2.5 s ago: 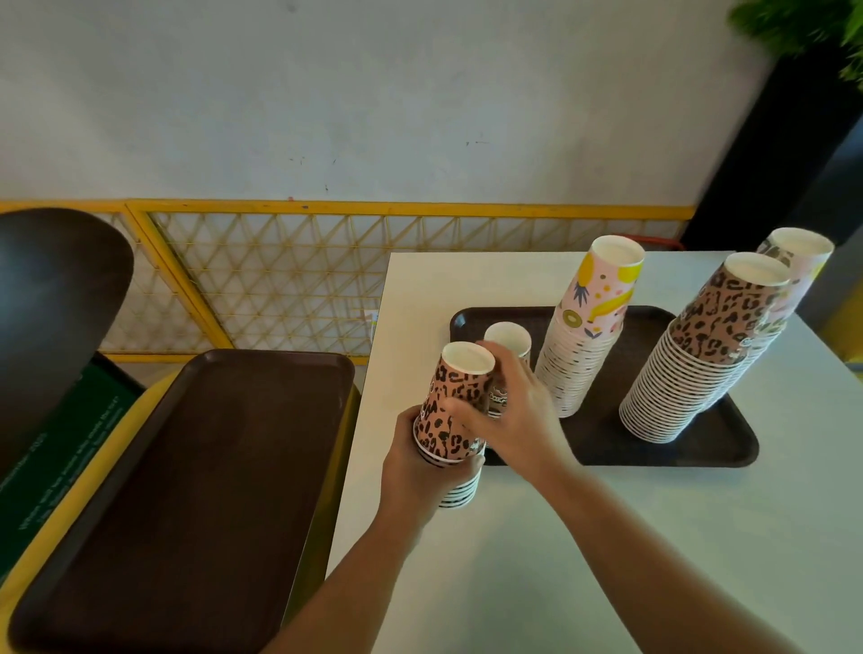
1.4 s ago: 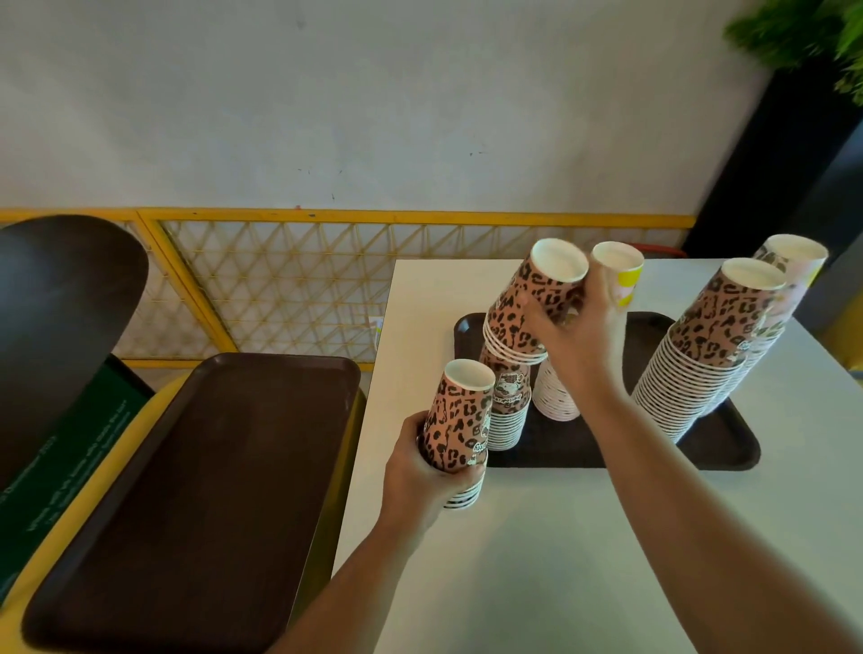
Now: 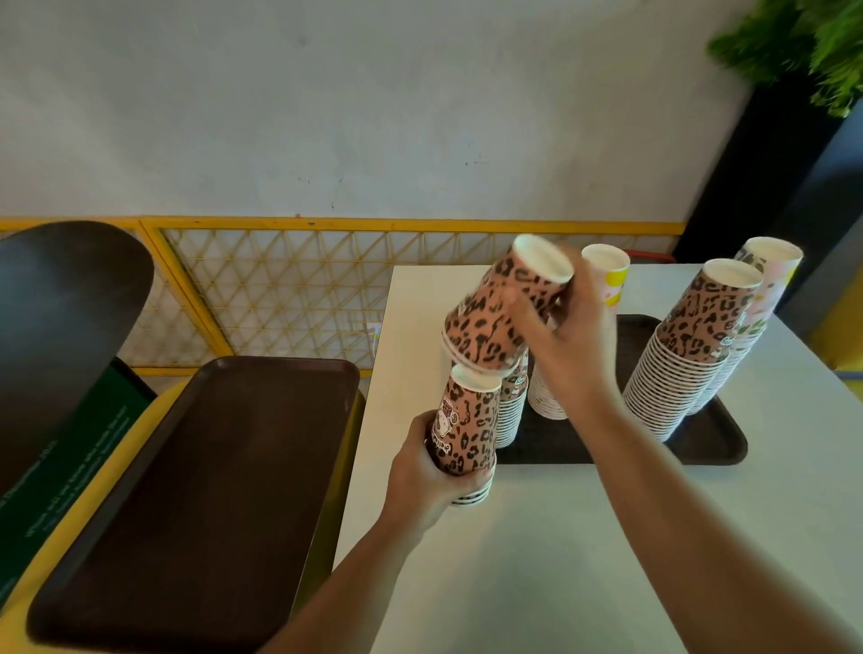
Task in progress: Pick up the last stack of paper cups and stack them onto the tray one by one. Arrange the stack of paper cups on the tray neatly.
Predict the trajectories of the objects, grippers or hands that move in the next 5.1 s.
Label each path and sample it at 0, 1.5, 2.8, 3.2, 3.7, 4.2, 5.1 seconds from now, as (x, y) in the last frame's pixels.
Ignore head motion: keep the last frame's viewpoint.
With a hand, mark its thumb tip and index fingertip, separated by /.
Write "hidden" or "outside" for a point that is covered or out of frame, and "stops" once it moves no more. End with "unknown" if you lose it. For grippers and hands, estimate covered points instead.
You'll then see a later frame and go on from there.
short leopard-print cup stack: (467, 436) (469, 443) (484, 355) (526, 275) (518, 326) hidden hidden
small bunch of leopard-print cups: (506, 307) (488, 354) (493, 323) (531, 258) (516, 310) hidden hidden
tall leopard-print cup stack with logo: (511, 402) (511, 402) (511, 402) (511, 402) (550, 362) (519, 342) (503, 307)
pink pineapple-print cup stack: (588, 317) (588, 317) (588, 317) (588, 317) (588, 317) (588, 317) (591, 337)
left hand: (499, 478)/(452, 415) (498, 482)/(458, 419) (512, 397)/(472, 326) (480, 276)/(466, 255) (501, 320)/(500, 301) (537, 365)/(472, 315) (525, 331)/(489, 291)
right hand: (502, 291)/(532, 251) (469, 355)/(498, 315) (469, 346)/(512, 261) (506, 269)/(554, 200) (492, 330)/(520, 268) (574, 310)/(639, 268) (556, 353)/(618, 308)

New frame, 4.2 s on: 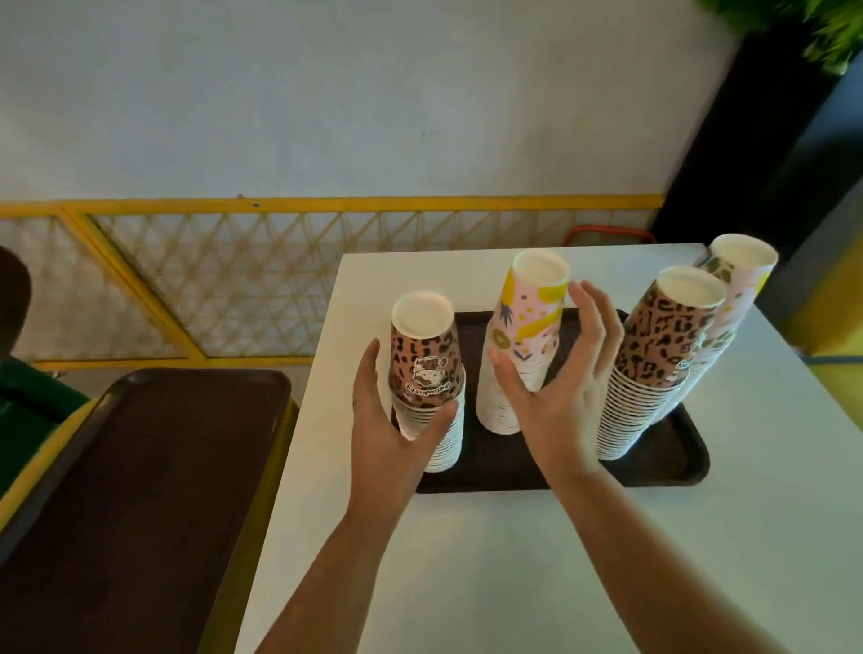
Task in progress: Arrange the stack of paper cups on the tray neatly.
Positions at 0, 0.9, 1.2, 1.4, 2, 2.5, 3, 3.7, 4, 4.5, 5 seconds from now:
tall leopard-print cup stack with logo: (427, 382) (431, 322) (431, 301) stops
tall leopard-print cup stack: (651, 361) (651, 361) (651, 361) (651, 361) (637, 359) (558, 290) (560, 280) (560, 280) (560, 280) (560, 280) (543, 287)
pink pineapple-print cup stack: (522, 341) (532, 356) (537, 360) (536, 359) (539, 360) (539, 357) (540, 356) (600, 333) (613, 318) (623, 316) (623, 316)
pink watermelon-print cup stack: (719, 310) (719, 310) (719, 310) (719, 310) (719, 310) (719, 310) (719, 310) (679, 314) (680, 303) (689, 296) (689, 296)
left hand: (458, 401)/(385, 338) (459, 346)/(420, 299) (461, 321)/(420, 277) (458, 316)/(408, 273) (573, 390)/(522, 328) (575, 387)/(521, 329) (572, 410)/(520, 342) (626, 383)/(571, 334) (635, 370)/(573, 323) (544, 361)/(491, 344) (475, 351)/(406, 313)
right hand: (497, 338)/(576, 285) (492, 375)/(564, 320) (497, 382)/(569, 327) (502, 380)/(574, 326) (582, 410)/(642, 372) (532, 346)/(562, 311) (606, 337)/(632, 305) (640, 361)/(681, 319) (636, 350)/(677, 307) (673, 373)/(704, 353) (507, 373)/(561, 333)

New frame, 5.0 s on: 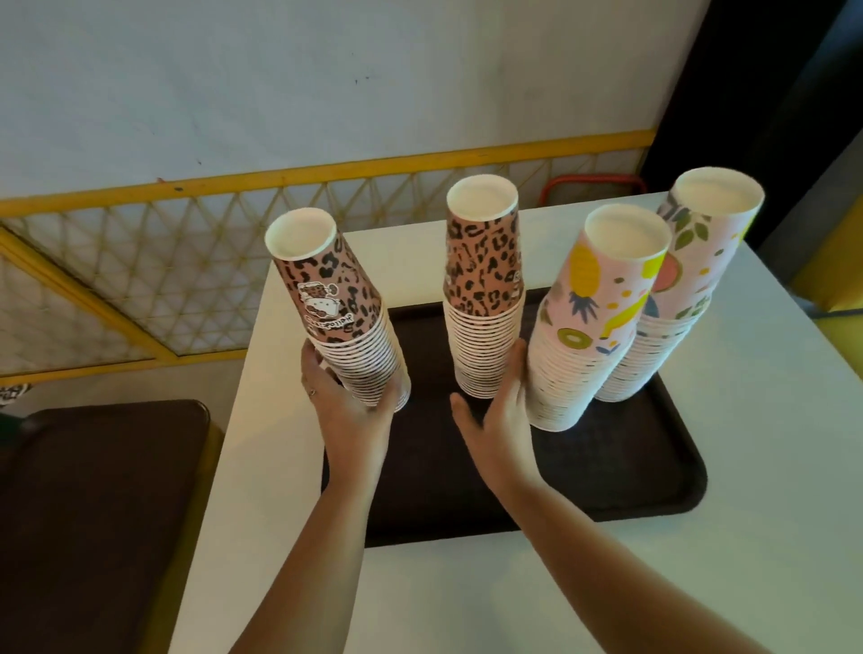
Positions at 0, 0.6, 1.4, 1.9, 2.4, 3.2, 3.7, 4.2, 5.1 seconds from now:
tall leopard-print cup stack with logo: (341, 313) (345, 273) (346, 260) stops
tall leopard-print cup stack: (483, 286) (446, 258) (442, 247) (424, 249) (424, 249) (424, 249) (424, 249) (424, 249) (437, 239)
pink pineapple-print cup stack: (591, 320) (591, 320) (591, 320) (591, 320) (565, 292) (519, 234) (523, 232) stops
pink watermelon-print cup stack: (677, 283) (677, 283) (677, 283) (677, 283) (653, 273) (614, 232) (615, 223) (625, 217) (625, 217)
left hand: (409, 371)/(319, 330) (396, 334)/(336, 288) (393, 338)/(324, 303) (549, 386)/(484, 327) (597, 344)/(526, 295) (550, 283)/(488, 242) (551, 281)/(487, 239) (472, 341)/(412, 325) (470, 323)/(417, 302)
right hand: (454, 391)/(518, 335) (438, 355)/(479, 304) (431, 351)/(475, 310) (699, 328)/(739, 320) (594, 352)/(641, 309) (575, 335)/(610, 278) (573, 329)/(613, 275) (520, 346)/(554, 299) (494, 332)/(536, 286)

